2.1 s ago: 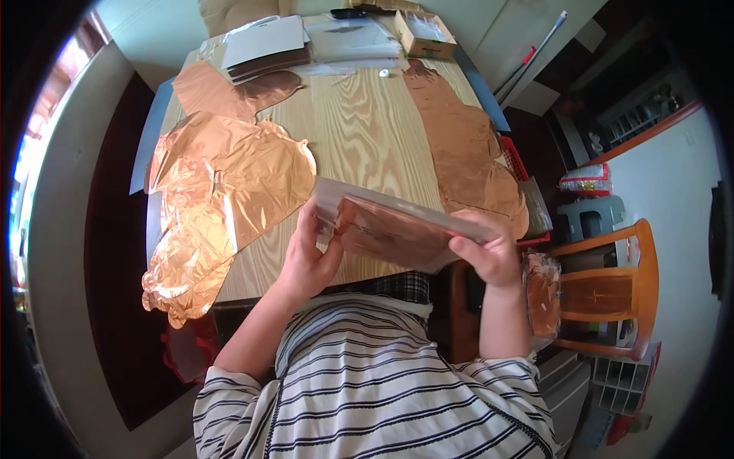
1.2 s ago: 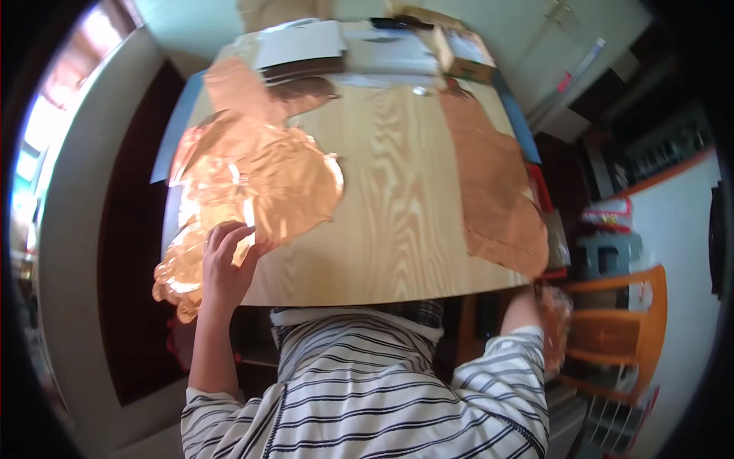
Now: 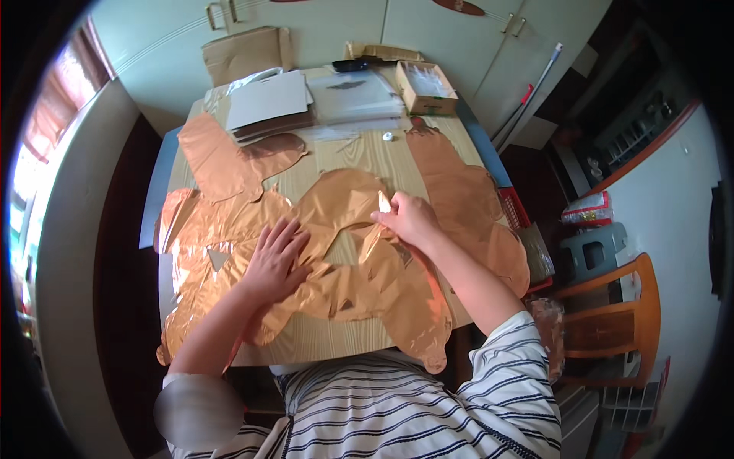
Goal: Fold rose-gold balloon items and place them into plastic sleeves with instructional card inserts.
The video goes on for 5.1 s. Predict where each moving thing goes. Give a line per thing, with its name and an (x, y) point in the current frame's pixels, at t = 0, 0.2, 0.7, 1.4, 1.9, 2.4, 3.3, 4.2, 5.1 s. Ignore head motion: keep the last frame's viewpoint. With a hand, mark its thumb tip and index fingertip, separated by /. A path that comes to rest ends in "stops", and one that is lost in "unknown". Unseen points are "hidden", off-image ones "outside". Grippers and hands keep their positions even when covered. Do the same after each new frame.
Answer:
rose-gold letter A balloon: (350, 262) (355, 267) (365, 262) (364, 280) (295, 273) (268, 276) (306, 262) stops
rose-gold letter F balloon: (464, 201) (464, 201) (465, 211) (536, 192) (364, 251) (343, 254) (331, 243) stops
rose-gold letter L balloon: (229, 163) (229, 163) (229, 163) (229, 163) (229, 163) (229, 163) (219, 153) (219, 150) (147, 103)
left hand: (307, 268)/(304, 232) (310, 275)/(305, 239) (351, 247)/(354, 219) (437, 219)/(435, 188) (269, 210)/(266, 193) (258, 199)/(258, 194) (255, 173)/(251, 168) (250, 167)/(242, 158) (116, 100)/(112, 114)
right hand: (375, 215)/(395, 212) (412, 192)/(424, 192) (437, 156)/(443, 159) (571, 133)/(563, 130) (326, 195)/(335, 194) (344, 209)/(345, 193) (262, 174)/(261, 167) (262, 173)/(263, 166) (257, 192)/(266, 157)

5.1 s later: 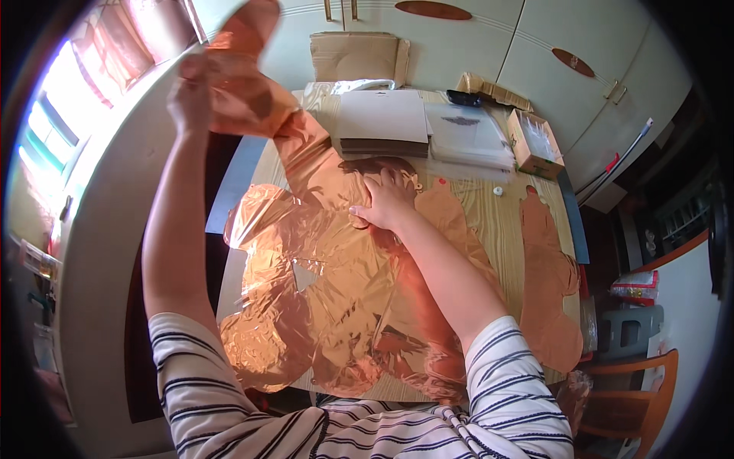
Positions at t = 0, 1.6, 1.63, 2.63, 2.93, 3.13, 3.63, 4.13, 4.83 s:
rose-gold letter L balloon: (243, 80) (493, 191) (505, 185) (547, 273) (567, 188) (541, 287) (463, 321) (461, 327) (459, 337)
left hand: (207, 67)/(198, 81) (405, 317)/(427, 297) (400, 327)/(419, 304) (423, 366)/(438, 333) (423, 366)/(436, 333) (422, 367)/(434, 335) (418, 365)/(428, 336) (413, 364)/(420, 340) (415, 353)/(428, 331)
right hand: (353, 212)/(368, 176) (521, 158)/(509, 150) (537, 153)/(525, 145) (583, 207)/(581, 198) (659, 142)/(654, 145) (550, 329)/(558, 333) (467, 387)/(470, 377) (468, 396)/(471, 388) (460, 412)/(466, 400)

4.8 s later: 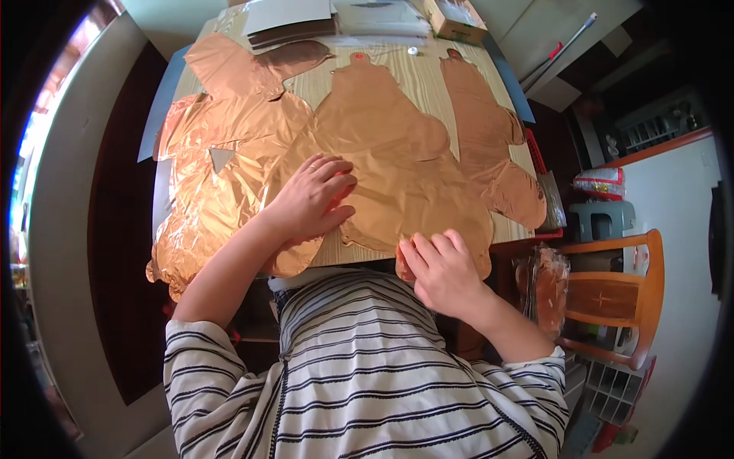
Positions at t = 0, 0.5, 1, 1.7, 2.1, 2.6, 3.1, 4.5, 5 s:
rose-gold letter L balloon: (384, 172) (386, 177) (381, 184) (400, 176) (403, 183) (397, 192) (386, 203) (388, 206) (390, 217)
left hand: (346, 209)/(353, 179) (344, 215)/(352, 184) (347, 221)/(352, 189) (390, 202)/(395, 192) (390, 204)/(402, 191) (390, 204)/(411, 181) (382, 212)/(413, 179) (403, 209)/(423, 191) (401, 212)/(418, 193)
right hand: (415, 271)/(417, 255) (454, 250)/(437, 257) (450, 251)/(437, 254) (458, 238)/(450, 243) (458, 238)/(450, 243) (434, 249)/(441, 239) (419, 250)/(420, 237) (416, 232)/(416, 196) (426, 258)/(424, 225)

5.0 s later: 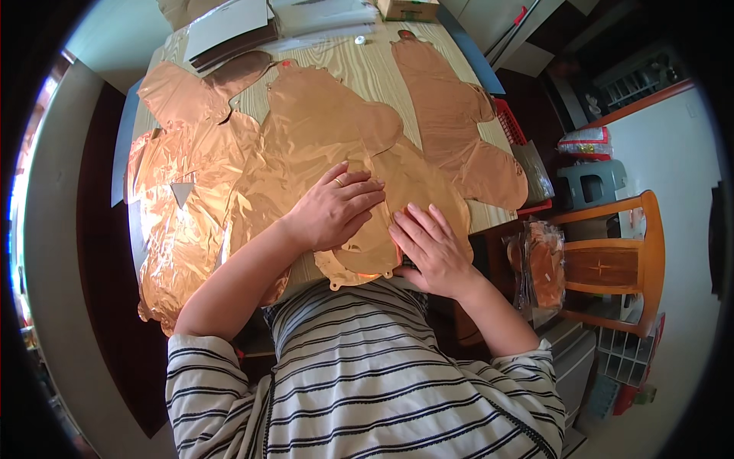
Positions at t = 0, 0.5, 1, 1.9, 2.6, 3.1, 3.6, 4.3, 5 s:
rose-gold letter F balloon: (382, 124) (382, 124) (382, 124) (378, 131) (366, 117) (339, 137) (341, 137) (344, 135) (324, 115)
rose-gold letter L balloon: (356, 224) (357, 227) (352, 226) (342, 189) stops
left hand: (366, 216)/(382, 194) (366, 218)/(381, 191) (363, 206)/(378, 183) (326, 179)/(322, 148) (327, 180)/(325, 148) (327, 180)/(325, 148) (328, 181)/(327, 146) (303, 178)/(298, 150) (345, 170)/(339, 133)
right hand: (400, 260)/(393, 227) (403, 250)/(394, 231) (404, 258)/(396, 241) (385, 124)/(400, 123) (361, 129)/(362, 118) (356, 135)/(348, 114) (361, 133)/(350, 116) (364, 138)/(356, 110) (359, 142)/(349, 114)

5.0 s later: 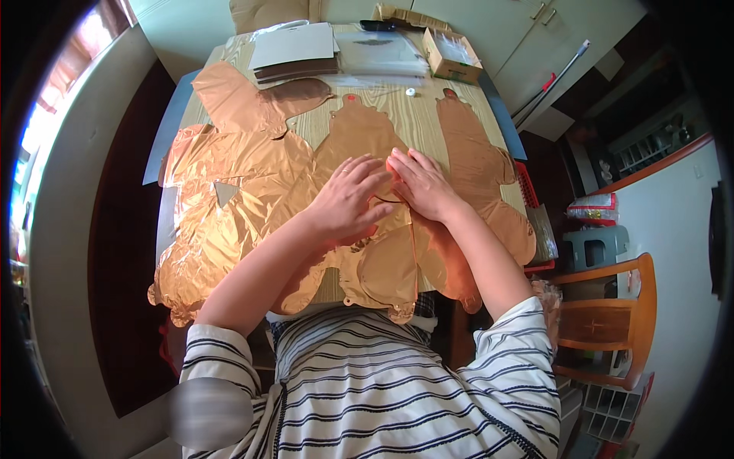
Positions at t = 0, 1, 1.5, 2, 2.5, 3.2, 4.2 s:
rose-gold letter A balloon: (333, 252) (411, 223) (373, 238) (369, 239) (369, 237) (363, 228) (362, 226)
rose-gold letter F balloon: (373, 155) (382, 172) hidden hidden hidden hidden hidden
left hand: (385, 209)/(385, 174) (377, 214)/(382, 182) (366, 199)/(378, 179) (368, 191)/(377, 169) (395, 179)/(403, 163) (381, 149)/(380, 130) (368, 304)/(366, 293)
right hand: (396, 185)/(392, 158) (443, 279)/(452, 283) (404, 237)/(401, 232) (387, 229)/(399, 191) (386, 230)/(398, 190) (388, 259)/(395, 214) (392, 264)/(394, 216)

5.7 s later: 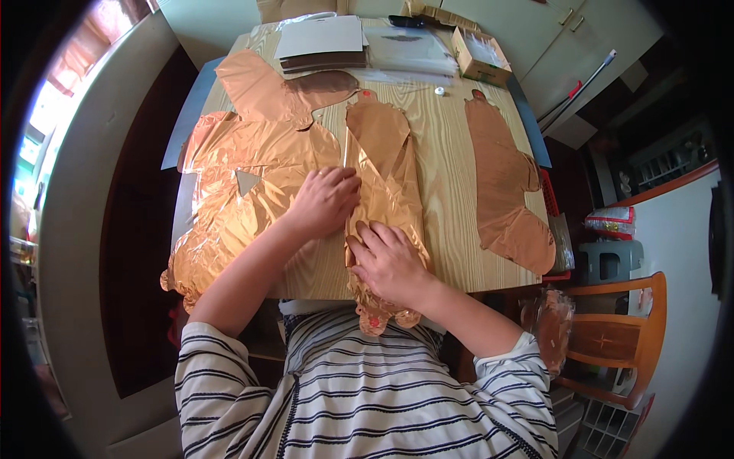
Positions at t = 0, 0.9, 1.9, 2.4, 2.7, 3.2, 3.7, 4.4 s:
rose-gold letter A balloon: (387, 207) (399, 231) (407, 220) (406, 221) (407, 219) (403, 217) stops
left hand: (356, 197)/(358, 176) (385, 223)/(373, 177) (385, 237)/(380, 187) (385, 232)/(380, 185) (383, 210)/(378, 169) (374, 161)/(357, 126) (377, 173)/(362, 141) (371, 198)/(366, 166)
right hand: (355, 268)/(354, 236) (425, 209)/(426, 180) (387, 273)/(386, 254) (367, 293)/(370, 262) (368, 290)/(371, 260) (369, 289)/(368, 258) (368, 289)/(370, 260) (376, 270)/(376, 243)

